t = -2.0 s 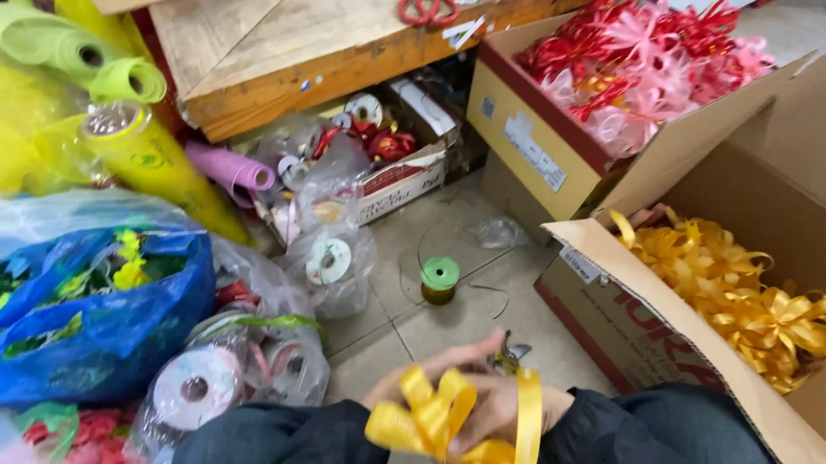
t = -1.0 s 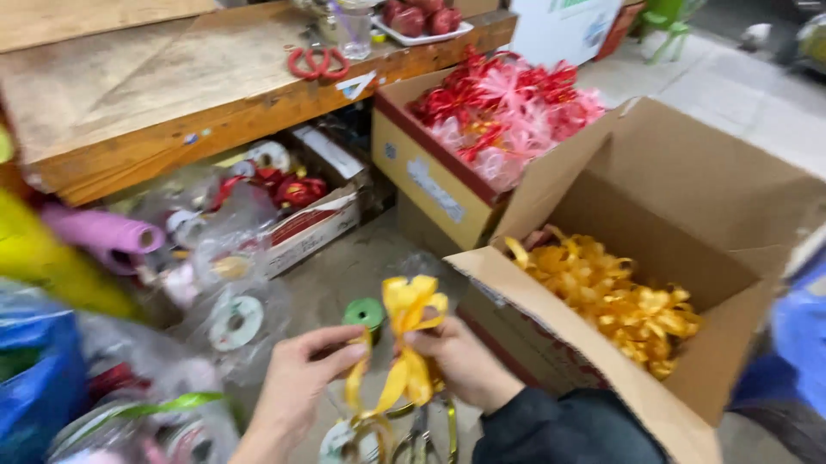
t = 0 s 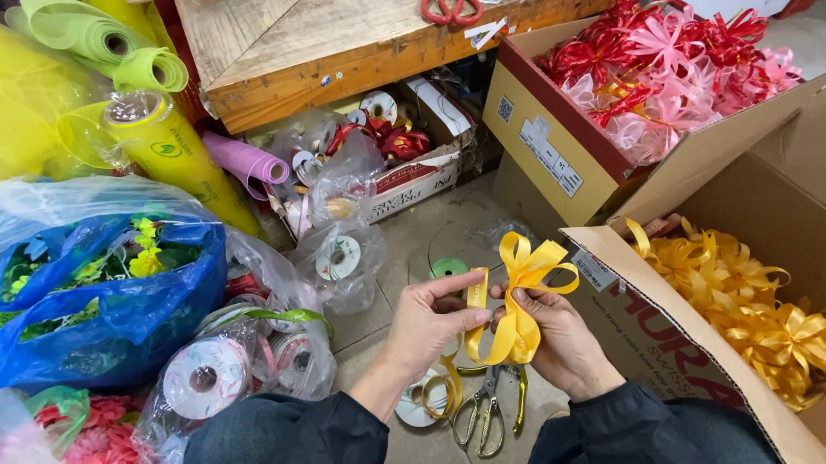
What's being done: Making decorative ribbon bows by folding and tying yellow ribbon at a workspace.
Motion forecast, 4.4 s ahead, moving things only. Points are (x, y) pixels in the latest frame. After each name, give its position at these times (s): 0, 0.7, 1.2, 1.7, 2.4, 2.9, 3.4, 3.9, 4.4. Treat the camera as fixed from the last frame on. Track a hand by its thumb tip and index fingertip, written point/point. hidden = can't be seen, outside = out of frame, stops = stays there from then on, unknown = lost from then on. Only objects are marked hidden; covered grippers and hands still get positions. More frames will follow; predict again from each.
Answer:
yellow ribbon bow: (519, 296) (503, 300) (507, 300) (471, 275) (383, 264) (364, 249) (421, 281) (476, 269) (496, 279)
gold twist tie: hidden hidden hidden hidden (506, 297) (470, 280) (386, 239) (409, 252) hidden
left hand: (490, 318)/(485, 274) (486, 324)/(496, 283) (479, 305)/(479, 287) (470, 275)/(457, 272) (375, 275)/(369, 269) (360, 249)/(357, 247) (415, 282)/(413, 277) (472, 270)/(469, 263) (485, 284)/(485, 285)
right hand: (517, 291)/(502, 283) (497, 305)/(491, 293) (498, 300)/(493, 290) (476, 272)/(458, 257) (517, 308)/(525, 308) (464, 303)/(461, 298) (436, 283)/(435, 281) (503, 291)/(494, 274) (481, 295)/(477, 260)

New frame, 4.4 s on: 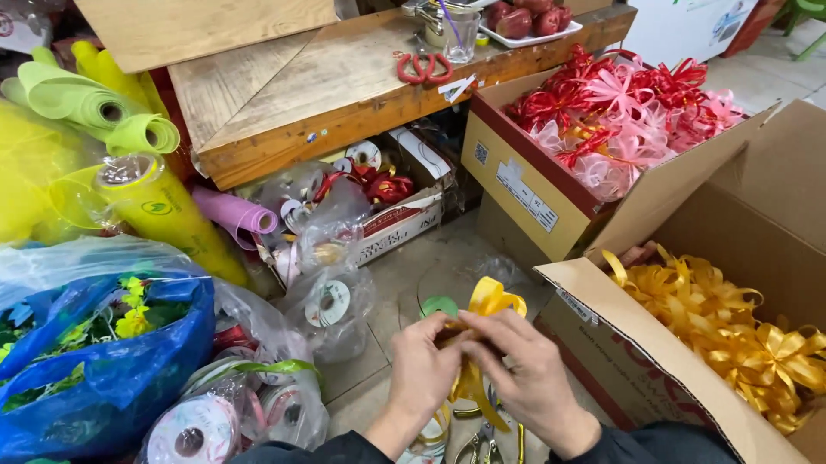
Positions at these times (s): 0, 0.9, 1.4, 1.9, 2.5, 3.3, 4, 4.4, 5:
yellow ribbon bow: (483, 329) (468, 321) (478, 334) (498, 340) (477, 318) (484, 347) (491, 348) (478, 338) (482, 332)
gold twist tie: hidden hidden hidden (519, 315) (492, 321) (520, 358) (501, 344) hidden hidden
left hand: (473, 333)/(473, 335) (461, 311)/(459, 299) (475, 321)/(474, 313) (496, 333)/(498, 319) (472, 321)/(472, 310) (491, 345)/(487, 342) (493, 348)/(491, 349) (470, 337)/(477, 329) (475, 337)/(480, 330)
right hand: (469, 347)/(463, 312) (492, 331)/(494, 301) (495, 343)/(484, 338) (516, 320)/(511, 321) (530, 310)/(537, 291) (502, 333)/(496, 335) (510, 337)/(507, 348) (493, 343)/(495, 327) (487, 336)/(500, 334)

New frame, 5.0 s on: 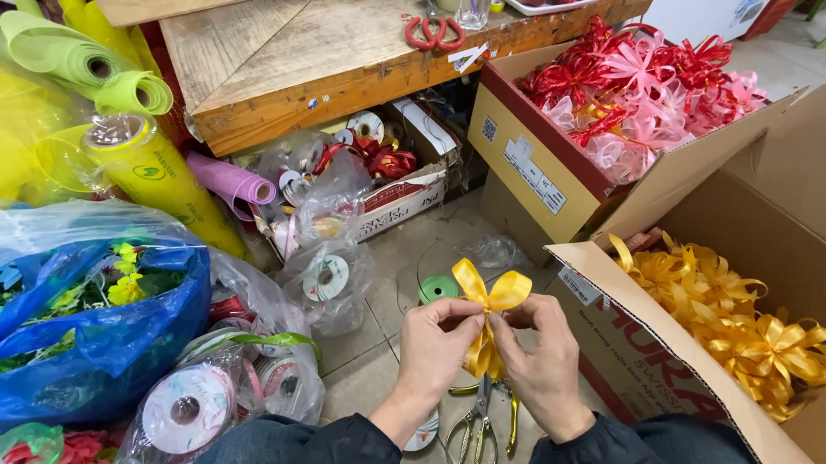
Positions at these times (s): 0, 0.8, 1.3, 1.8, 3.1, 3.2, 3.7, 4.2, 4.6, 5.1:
yellow ribbon bow: (488, 312) (470, 310) (481, 306) (495, 307) (500, 329) (501, 325) (533, 294) (397, 296) (391, 284) (371, 261)
gold-handled scissors: (476, 425) (476, 425) (476, 425) (476, 425) (476, 425) (476, 425) (476, 425) (476, 425) (462, 405) (445, 345)
left hand: (481, 317)/(485, 310) (465, 313)/(468, 308) (469, 309)/(477, 297) (482, 312)/(485, 303) (499, 336)/(490, 326) (497, 334)/(490, 323) (464, 362)/(460, 334) (390, 306)/(407, 285) (374, 294)/(381, 261) (382, 299)/(377, 231)
right hand: (494, 317)/(506, 315) (662, 262)/(661, 258) (620, 298)/(614, 303) (527, 305)/(515, 303) (507, 315)/(503, 311) (511, 314)/(508, 307) (562, 278)/(541, 287) (468, 442)/(482, 438) (455, 441)/(483, 450) (482, 324)/(461, 350)

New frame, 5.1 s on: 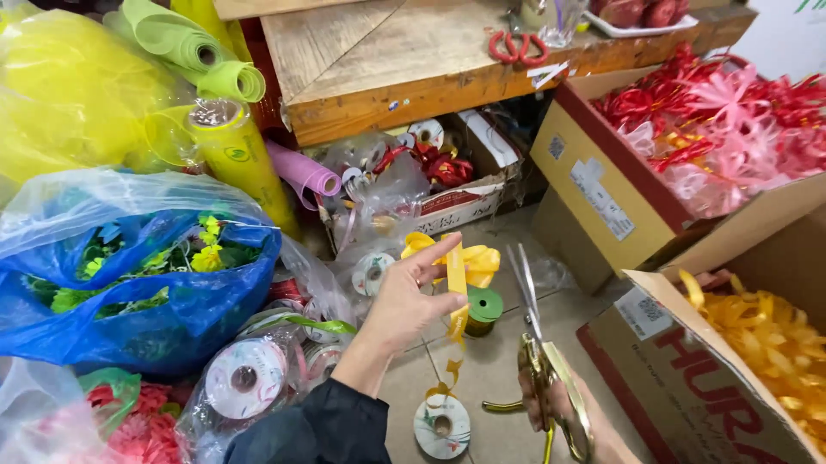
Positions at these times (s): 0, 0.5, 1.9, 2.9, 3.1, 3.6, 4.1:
yellow ribbon bow: (454, 262) (487, 284) (492, 279) (432, 265) (461, 287) (478, 306) outside
gold-handled scissors: (542, 354) (546, 381) (534, 375) (526, 404) (524, 430) (511, 450) (511, 450)
left hand: (462, 301)/(462, 233) (504, 322)/(507, 245) (515, 319)/(497, 243) (467, 260)/(456, 239) (467, 262)/(471, 255) (446, 249)/(457, 271) (450, 250)/(464, 267)
right hand: (544, 342)/(517, 364) (554, 403)/(521, 389) (548, 386)/(491, 389) (516, 401)/(516, 426) (506, 429)/(519, 458) (506, 325)/(509, 301) outside

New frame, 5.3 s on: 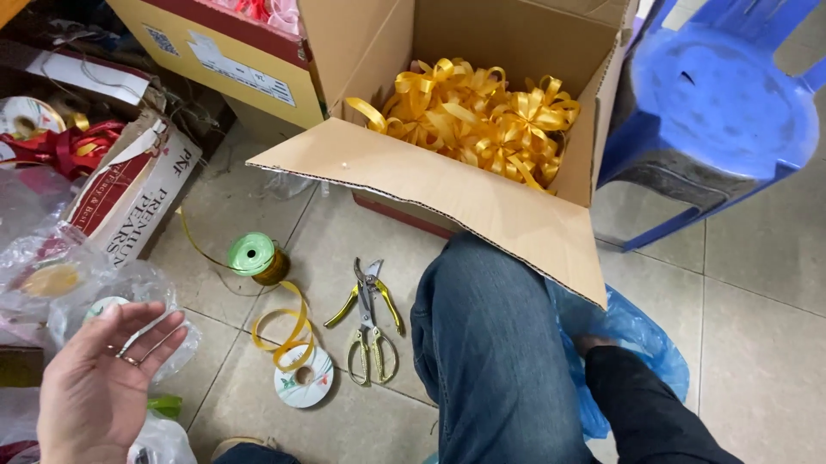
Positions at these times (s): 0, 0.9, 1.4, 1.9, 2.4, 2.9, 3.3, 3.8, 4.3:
length of yellow ribbon: (283, 329) (283, 329) (283, 329) (283, 329) (266, 331) (175, 339) (35, 357) (94, 353) (140, 317)
left hand: (112, 308)/(138, 312) (100, 309)/(114, 315) (106, 299)/(128, 291) outside outside outside outside (122, 345)/(137, 336) (133, 324)/(148, 315)

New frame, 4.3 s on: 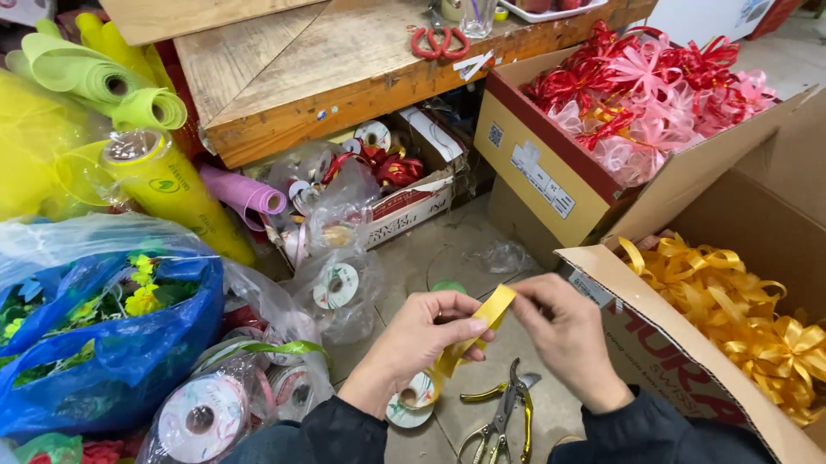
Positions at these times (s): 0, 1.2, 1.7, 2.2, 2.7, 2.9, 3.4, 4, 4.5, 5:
length of yellow ribbon: (480, 318) (459, 299) (477, 304) (484, 310) (489, 315) (487, 312) (484, 314) (493, 314) (505, 323) (519, 298)
left hand: (484, 322)/(488, 321) (466, 298)/(468, 299) (485, 306)/(488, 296) (488, 312)/(491, 297) (489, 317)/(497, 302) (490, 312)/(495, 297) (487, 316)/(492, 306) (487, 311)/(491, 309) (499, 323)/(502, 321) (501, 325)/(505, 330)
right hand: (510, 299)/(505, 291) (652, 280)/(651, 287) (534, 313)/(523, 305) (518, 321)/(513, 311) (505, 329)/(504, 320) (509, 324)/(507, 312) (509, 324)/(511, 313) (514, 322)/(513, 310) (512, 326)/(498, 304) (515, 312)/(512, 303)

